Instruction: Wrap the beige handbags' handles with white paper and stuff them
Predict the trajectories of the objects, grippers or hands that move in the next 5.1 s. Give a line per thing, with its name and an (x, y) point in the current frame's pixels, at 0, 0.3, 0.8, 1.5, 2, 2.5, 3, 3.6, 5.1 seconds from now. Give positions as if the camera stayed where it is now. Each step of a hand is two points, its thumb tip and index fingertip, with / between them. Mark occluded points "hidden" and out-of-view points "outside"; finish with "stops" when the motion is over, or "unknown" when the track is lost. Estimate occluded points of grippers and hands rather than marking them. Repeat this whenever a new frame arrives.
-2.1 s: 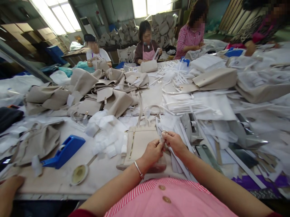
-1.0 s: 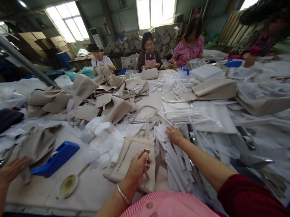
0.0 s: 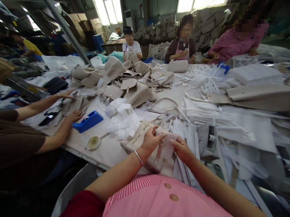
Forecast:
beige handbag with gold zipper: (144, 146) (144, 146) (144, 143) (145, 144) (147, 143) (147, 142) stops
white wrapping paper piece: (168, 143) (166, 141) (167, 139) (168, 142) (170, 141) (168, 144) (170, 143) (173, 144) (177, 153)
strip of clear tape: hidden hidden hidden hidden hidden hidden hidden (220, 148) (178, 153)
left hand: (166, 135)/(161, 128) (166, 131)/(165, 134) (167, 136)/(168, 143) (169, 140)/(169, 148) (171, 144)/(169, 149) (173, 147)/(170, 151) (171, 143)/(170, 150) (174, 145)/(171, 151) (174, 155)/(173, 155)
right hand: (169, 140)/(165, 136) (166, 138)/(164, 136) (166, 137)/(167, 142) (168, 144)/(165, 141) (170, 141)/(169, 142) (173, 140)/(173, 145) (194, 139)/(191, 137) (221, 156)/(219, 157) (178, 153)/(179, 159)

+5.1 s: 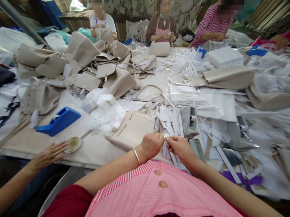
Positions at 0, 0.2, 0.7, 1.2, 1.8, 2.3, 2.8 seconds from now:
white wrapping paper piece: (165, 137) (165, 136) (161, 133) (153, 133) (159, 138) (159, 134) (160, 133)
left hand: (162, 140)/(161, 140) (162, 139)/(160, 141) (161, 135)/(160, 140) (156, 130)/(159, 134) (154, 143)/(152, 148) (154, 142)/(156, 145) (154, 142)/(152, 146)
right hand: (166, 138)/(167, 143) (167, 139)/(166, 137) (163, 134)/(165, 128) (161, 131)/(160, 134) (163, 132)/(161, 130) (155, 140)/(154, 138) (155, 137)/(157, 140)

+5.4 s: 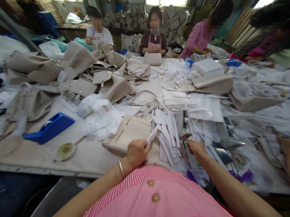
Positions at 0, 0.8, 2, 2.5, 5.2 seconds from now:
beige handbag with gold zipper: (130, 136) (129, 136) (129, 135) (130, 136) (108, 134)
white wrapping paper piece: (153, 134) (157, 137) (147, 134) (149, 134) hidden
strip of clear tape: (188, 139) (152, 141) hidden hidden hidden
left hand: (146, 145)/(144, 148) (148, 147)/(150, 143) (146, 142)/(147, 148) (146, 141)/(147, 147) unknown
right hand: (184, 139)/(186, 144) (150, 143)/(153, 149) (147, 143)/(145, 143) (149, 143)/(148, 147) outside

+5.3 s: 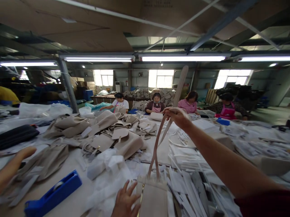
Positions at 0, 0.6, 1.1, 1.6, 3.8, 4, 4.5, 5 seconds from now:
beige handbag with gold zipper: (153, 199) (155, 215) (158, 212) (159, 210) (149, 201) (150, 203) (151, 207) (151, 204)
left hand: (140, 197)/(142, 191) (149, 193)/(156, 204) (151, 201)/(152, 212) (152, 208)/(151, 215) (110, 186)/(108, 191) (108, 186)/(106, 191) (111, 183)/(108, 193) (114, 201)/(109, 197)
right hand: (166, 112)/(164, 112) (150, 164)/(145, 159) (155, 172)/(147, 167) (156, 175)/(147, 169) (149, 191)/(148, 200) (150, 192)/(149, 202) (152, 192)/(151, 202) (150, 191)/(149, 201)

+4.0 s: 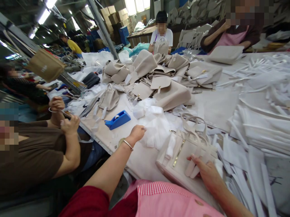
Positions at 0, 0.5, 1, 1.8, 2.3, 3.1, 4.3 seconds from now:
beige handbag with gold zipper: (189, 163) (190, 166) (191, 165) (189, 165) (197, 174) (195, 171) (197, 202)
thin white wrapping sheet: hidden hidden hidden (150, 132) (162, 149) (161, 164) hidden
left hand: (146, 130)/(145, 133) (148, 131)/(146, 135) (152, 140)/(148, 136) (146, 132)/(145, 133) (168, 136)/(167, 136) (164, 170)/(169, 171) unknown
right hand: (192, 155)/(188, 159) (196, 158)/(190, 160) (193, 156)/(188, 160) (194, 154)/(189, 157) (179, 154)/(173, 159) (192, 155)/(184, 159) (188, 175)/(181, 177)

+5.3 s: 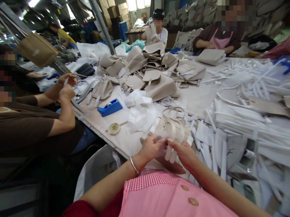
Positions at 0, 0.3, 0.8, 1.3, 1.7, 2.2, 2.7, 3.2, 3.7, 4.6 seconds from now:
thin white wrapping sheet: (160, 146) (160, 144) (161, 145) (163, 145) (161, 146) (158, 146) (157, 149) (155, 151) (155, 151) (156, 154)
left hand: (166, 139)/(167, 138) (165, 139)/(164, 135) (161, 139)/(157, 126) (161, 138)/(159, 125) (162, 140)/(164, 141) (161, 141)/(160, 144) (161, 141)/(162, 146) (161, 144)/(160, 149) (161, 142)/(159, 148) unknown
right hand: (169, 139)/(165, 141) (169, 138)/(166, 139) (172, 135)/(168, 137) (171, 135)/(168, 135) (169, 136)/(166, 137) (181, 126)/(176, 129) (176, 125)/(172, 126) (174, 125)/(175, 131) (164, 135)/(168, 142) (165, 136)/(168, 141)

